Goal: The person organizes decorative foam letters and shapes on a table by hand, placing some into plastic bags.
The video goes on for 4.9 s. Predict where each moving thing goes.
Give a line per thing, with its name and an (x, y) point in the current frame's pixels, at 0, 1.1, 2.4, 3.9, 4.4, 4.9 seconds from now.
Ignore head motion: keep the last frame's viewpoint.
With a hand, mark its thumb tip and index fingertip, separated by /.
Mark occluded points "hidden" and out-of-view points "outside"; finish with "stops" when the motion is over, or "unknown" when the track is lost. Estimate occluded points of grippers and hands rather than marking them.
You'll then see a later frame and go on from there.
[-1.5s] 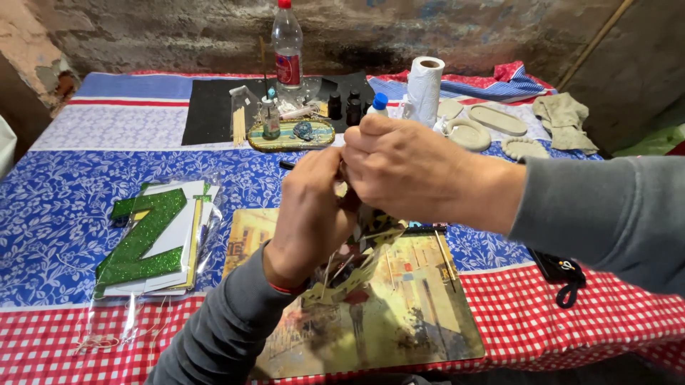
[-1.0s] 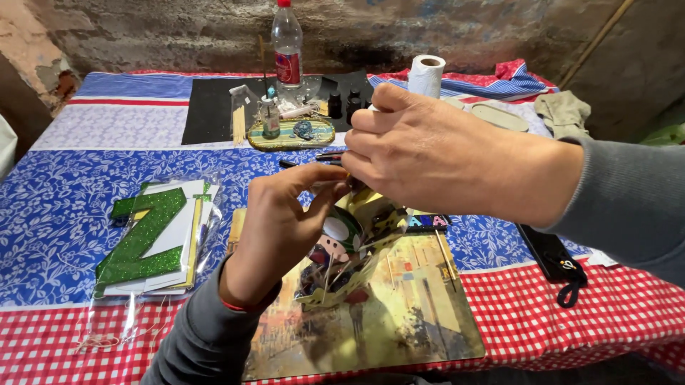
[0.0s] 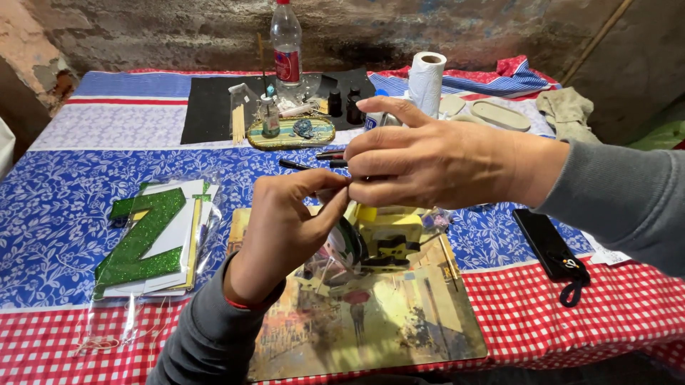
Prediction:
clear bag of Mario star and mushroom toppers: (366, 235) (379, 239) (380, 240) (378, 247) (375, 244) (368, 243)
small metal stapler with yellow tips: hidden (381, 162) (380, 176) hidden (375, 187) (377, 185)
left hand: (348, 191)/(347, 185) (358, 192)/(353, 187) (358, 189)/(358, 180) (387, 198)/(360, 198) (374, 209)/(361, 180) (340, 190)/(354, 179)
right hand: (385, 190)/(364, 195) (399, 185)/(383, 156) (396, 218)/(375, 169) (393, 191)/(381, 183) (393, 192)/(375, 165) (380, 184)/(364, 183)

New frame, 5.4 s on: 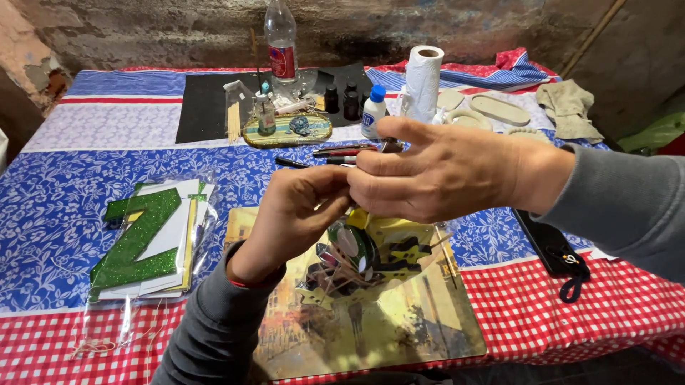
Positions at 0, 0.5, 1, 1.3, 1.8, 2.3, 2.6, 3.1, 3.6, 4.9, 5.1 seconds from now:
clear bag of Mario star and mushroom toppers: (369, 246) (369, 242) (363, 223) (315, 189) (213, 145) (204, 159) (215, 164) stops
small metal stapler with yellow tips: (374, 181) (376, 178) (492, 122) (460, 253) (414, 269) (404, 275) (439, 259) (479, 242) (487, 256) stops
stack of strung foam letters with green glitter Z on top: (148, 237) (148, 237) (148, 237) (148, 237) (148, 237) (148, 237) (148, 237) (143, 240) (143, 249) (251, 297) (252, 294)
empty clear plastic bag: (140, 262) (140, 262) (140, 262) (140, 262) (140, 262) (140, 262) (140, 262) (151, 261) (146, 268) (252, 281) (253, 277)
left hand: (350, 198)/(362, 183) (351, 180)/(354, 167) (342, 171)/(337, 159) (280, 124)/(276, 116) (152, 103)/(144, 96) (130, 120)/(89, 124) (171, 179)/(152, 169) (136, 260)/(78, 262) (133, 270)/(96, 263) (225, 293)/(233, 266) (214, 285)/(220, 262)
right hand: (376, 200)/(365, 192) (384, 179)/(372, 181) (518, 127)/(514, 112) (468, 262)/(462, 256) (423, 275)/(416, 270) (416, 284)/(413, 273) (450, 267)/(448, 257) (486, 247)/(494, 245) (453, 271)/(455, 260) (339, 262)/(328, 256) (332, 262)/(330, 257)

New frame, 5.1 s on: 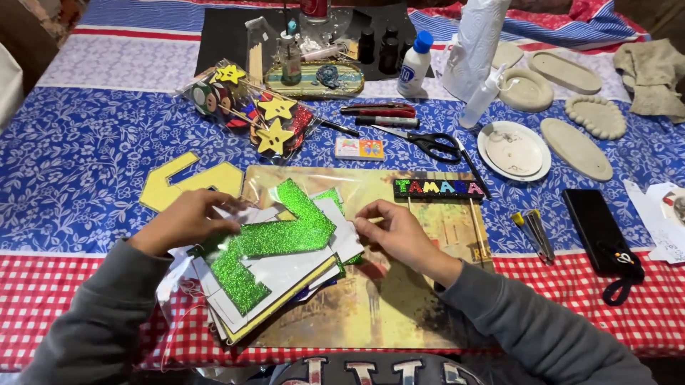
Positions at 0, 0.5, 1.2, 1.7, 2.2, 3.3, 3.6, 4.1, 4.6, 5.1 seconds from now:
stack of strung foam letters with green glitter Z on top: (276, 248) (276, 252) (274, 252) (269, 258) (258, 266) (249, 244) (291, 196) (354, 160) (350, 171) (321, 165)
empty clear plastic bag: (280, 235) (306, 227) (340, 197) (248, 151) (176, 293) (108, 252) (95, 267) (123, 261) (80, 238) (80, 238)
left hand: (238, 234)/(245, 213) (249, 224)/(287, 199) (225, 251)/(216, 243) (177, 163)/(192, 163) (157, 306)/(178, 289) (127, 294)/(149, 265) (75, 308)/(80, 273) (131, 284)/(138, 296) (280, 254)/(251, 221) (253, 164)/(260, 179)
right hand: (359, 225)/(357, 219) (363, 198)/(356, 183) (425, 133)/(429, 126) (373, 83)/(355, 96) (293, 250)/(315, 227) (288, 219)/(282, 216) (337, 182)/(328, 170) (410, 155)/(392, 156) (396, 150)/(384, 143) (359, 149)/(349, 142)

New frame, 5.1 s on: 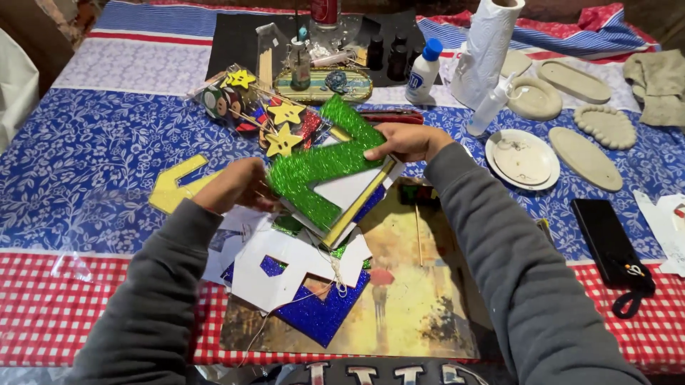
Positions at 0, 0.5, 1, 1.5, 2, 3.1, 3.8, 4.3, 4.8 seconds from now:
stack of strung foam letters with green glitter Z on top: (330, 171) (330, 189) (343, 161) (413, 126) (471, 90) (445, 213) (471, 224) (558, 186) (606, 130)
left hand: (262, 169)/(269, 183) (325, 188)/(301, 197) (325, 180)/(327, 166) (301, 199)/(291, 144) (324, 209)/(323, 154) (227, 111)/(256, 108) (233, 143)/(248, 147) (198, 141)/(208, 149) (221, 159)/(220, 165)
right hand: (367, 155)/(356, 148) (353, 177)/(351, 151) (375, 157)/(355, 118) (455, 121)/(437, 75) (541, 68)/(513, 46) (484, 222)/(455, 212) (518, 220)/(492, 210) (614, 196)/(593, 180) (683, 140)/(651, 113)

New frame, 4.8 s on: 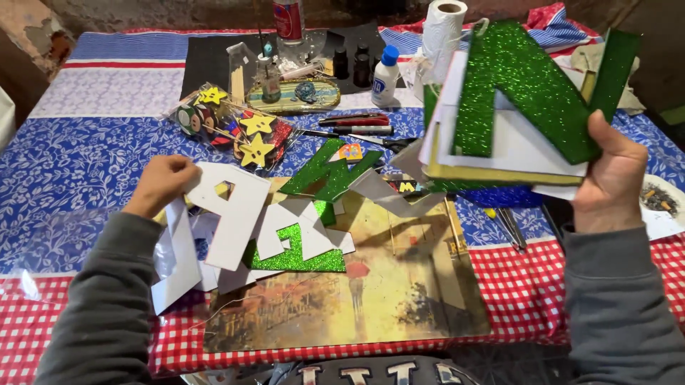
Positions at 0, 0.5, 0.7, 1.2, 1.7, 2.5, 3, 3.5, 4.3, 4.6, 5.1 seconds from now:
stack of strung foam letters with green glitter Z on top: (530, 107) (470, 133) (411, 136) (395, 143) (414, 166) (506, 71) (386, 143) (335, 200) (352, 238) (358, 240) (348, 248)
left hand: (196, 171)/(196, 178) (167, 148)/(168, 155) (199, 166)/(198, 169) (335, 220)/(335, 200) (317, 204)/(320, 199) (304, 190)/(296, 154) (352, 205)/(356, 188) (347, 228)/(331, 203) (361, 258)/(354, 223) (363, 269)/(358, 232) (356, 268)/(354, 244)
right hand: (601, 111)/(575, 91) (527, 136)/(506, 126) (466, 141)/(444, 133) (445, 144)/(420, 139) (478, 150)/(456, 139) (624, 39)/(597, 40) (451, 164)/(429, 156) (382, 235)/(373, 214) (392, 238)/(404, 182) (386, 247)/(409, 198) (401, 241)/(400, 228)

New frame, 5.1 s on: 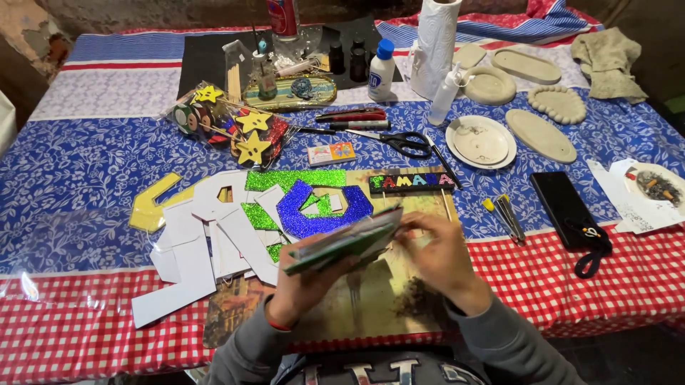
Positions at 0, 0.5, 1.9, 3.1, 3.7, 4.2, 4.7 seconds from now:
stack of strung foam letters with green glitter Z on top: (342, 244) (317, 233) (378, 167) (326, 213) (322, 206) (355, 177) (348, 224)
left hand: (351, 263)/(349, 239) (322, 243)/(312, 206) (298, 208)/(305, 196) (314, 211)/(323, 200) (313, 213)/(320, 224) (343, 244)/(341, 207) (283, 209)/(282, 180)
right hand: (396, 235)/(394, 222) (379, 215)/(362, 185) (405, 150)/(393, 134) (381, 152)/(371, 138) (347, 261)/(323, 225) (395, 212)/(389, 204) (397, 226)/(375, 218)

